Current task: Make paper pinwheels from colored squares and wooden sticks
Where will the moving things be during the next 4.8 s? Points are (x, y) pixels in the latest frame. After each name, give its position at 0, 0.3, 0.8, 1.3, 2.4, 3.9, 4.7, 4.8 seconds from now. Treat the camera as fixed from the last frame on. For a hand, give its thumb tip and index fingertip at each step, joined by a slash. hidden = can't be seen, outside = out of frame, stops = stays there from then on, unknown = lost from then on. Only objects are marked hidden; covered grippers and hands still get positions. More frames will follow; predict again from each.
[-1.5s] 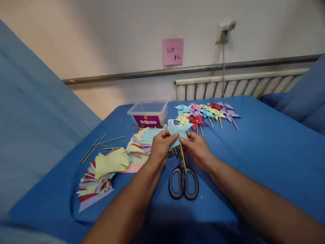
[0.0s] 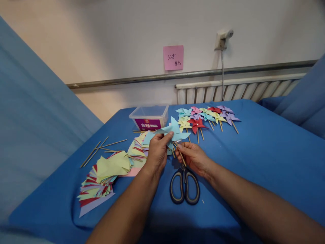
light blue paper pinwheel on a wooden stick: (173, 132) (175, 136) (178, 137) (176, 136) (181, 138) (185, 138) (183, 142) (182, 140)
left hand: (175, 132)/(173, 132) (177, 135)/(175, 134) (180, 137)/(179, 134) (178, 136)/(176, 134) (181, 138)/(181, 134) (180, 137)/(183, 139) (187, 143)/(187, 140) (185, 140)/(184, 138)
right hand: (178, 146)/(178, 151) (175, 149)/(180, 142) (181, 143)/(186, 136) (179, 145)/(182, 142) (189, 134)/(189, 137) (187, 135)/(187, 134) (187, 135)/(187, 139) (191, 132)/(190, 135)

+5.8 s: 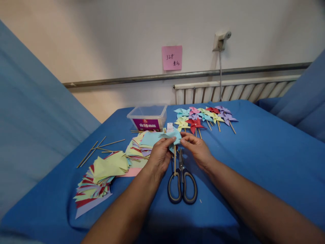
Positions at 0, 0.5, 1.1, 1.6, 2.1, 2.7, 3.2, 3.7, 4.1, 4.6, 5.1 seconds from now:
light blue paper pinwheel on a wooden stick: (175, 137) (171, 135) (171, 131) (170, 131) (169, 132) (173, 133) (171, 133) (174, 132) (200, 122) (205, 119) (205, 120)
left hand: (178, 138)/(175, 136) (172, 135)/(170, 134) (167, 131)/(169, 132) (172, 133)/(170, 132) (170, 132)/(166, 133) (173, 133)/(169, 138) (173, 133)/(170, 135) (170, 132)/(172, 135) (173, 134)/(173, 133) (177, 136)/(176, 137) (180, 140)/(178, 138)
right hand: (181, 140)/(181, 144) (183, 137)/(182, 144) (172, 150)/(176, 151) (172, 150)/(176, 152) (171, 151)/(176, 153) (168, 153)/(173, 156) (169, 152)/(175, 153) (173, 148)/(178, 150) (200, 133)/(201, 139) (208, 130)/(208, 134) (206, 130)/(207, 134)

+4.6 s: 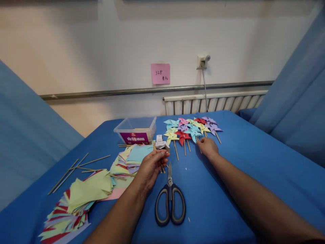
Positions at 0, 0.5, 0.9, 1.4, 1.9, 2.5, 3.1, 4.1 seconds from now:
light blue paper square: (139, 153) (139, 153) (139, 153) (139, 153) (144, 157) (145, 153) (133, 143) (168, 155)
left hand: (167, 152)/(166, 152) (169, 155)/(168, 153) (170, 156)/(169, 154) (142, 145)/(140, 144) (145, 155)/(141, 149) (148, 157)/(144, 152) (134, 144)/(134, 147) (166, 153)/(159, 158)
right hand: (198, 142)/(198, 146) (196, 142)/(197, 145) (195, 142)/(197, 147) (185, 143)/(185, 150) (174, 155)/(175, 162) (169, 163)/(171, 168) (169, 162)/(171, 168) (174, 152)/(179, 156)

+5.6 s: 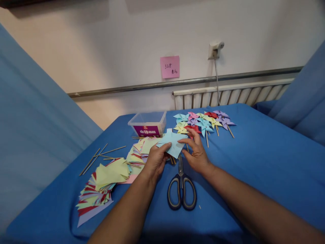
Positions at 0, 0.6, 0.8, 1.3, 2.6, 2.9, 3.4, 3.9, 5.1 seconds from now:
light blue paper square: (172, 143) (176, 139) (175, 137) (180, 137) (179, 141) (179, 141) (181, 150) (182, 148) (177, 143)
left hand: (173, 144)/(172, 141) (177, 143)/(174, 139) (176, 140)/(174, 138) (183, 139)/(181, 138) (184, 145)/(182, 142) (184, 145)/(182, 143) (181, 153)/(182, 152) (183, 150)/(182, 149) (176, 144)/(176, 141)
right hand: (184, 150)/(179, 142) (184, 149)/(179, 147) (181, 148)/(179, 148) (185, 143)/(186, 146) (185, 143)/(187, 148) (185, 143)/(187, 148) (187, 142)/(190, 131) (182, 147)/(185, 142) (187, 151)/(183, 137)

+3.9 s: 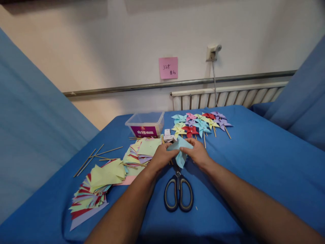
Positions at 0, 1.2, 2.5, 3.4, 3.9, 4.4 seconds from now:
light blue paper square: (180, 149) (174, 144) (175, 145) (175, 145) (177, 147) (179, 159)
left hand: (180, 152)/(179, 150) (174, 145)/(173, 142) (178, 147)/(174, 150) (179, 148)/(174, 152) (179, 150)/(175, 152) (178, 162)/(176, 161)
right hand: (180, 148)/(183, 143) (184, 152)/(181, 138) (181, 148)/(183, 152) (182, 147)/(183, 152) (182, 144)/(186, 140) (179, 159)/(179, 151)

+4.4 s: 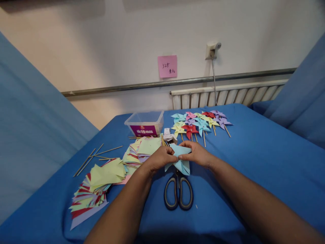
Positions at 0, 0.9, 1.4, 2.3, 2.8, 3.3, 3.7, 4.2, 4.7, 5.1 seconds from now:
light blue paper square: (179, 158) (180, 148) (171, 142) (175, 144) (176, 144) (176, 145) (176, 146) (180, 156) (183, 144) (181, 146)
left hand: (178, 161)/(176, 160) (181, 149)/(179, 148) (171, 143)/(171, 139) (177, 145)/(175, 144) (179, 146)/(175, 145) (179, 147)/(176, 145) (179, 147)/(176, 147) (180, 159)/(179, 157) (183, 147)/(182, 146) (181, 148)/(179, 146)
right hand: (178, 158)/(178, 150) (180, 146)/(183, 142) (179, 153)/(175, 146) (182, 147)/(184, 150) (181, 147)/(184, 151) (182, 147)/(184, 152) (181, 148)/(184, 151) (179, 155)/(179, 147) (184, 141)/(190, 139) (181, 144)/(185, 140)

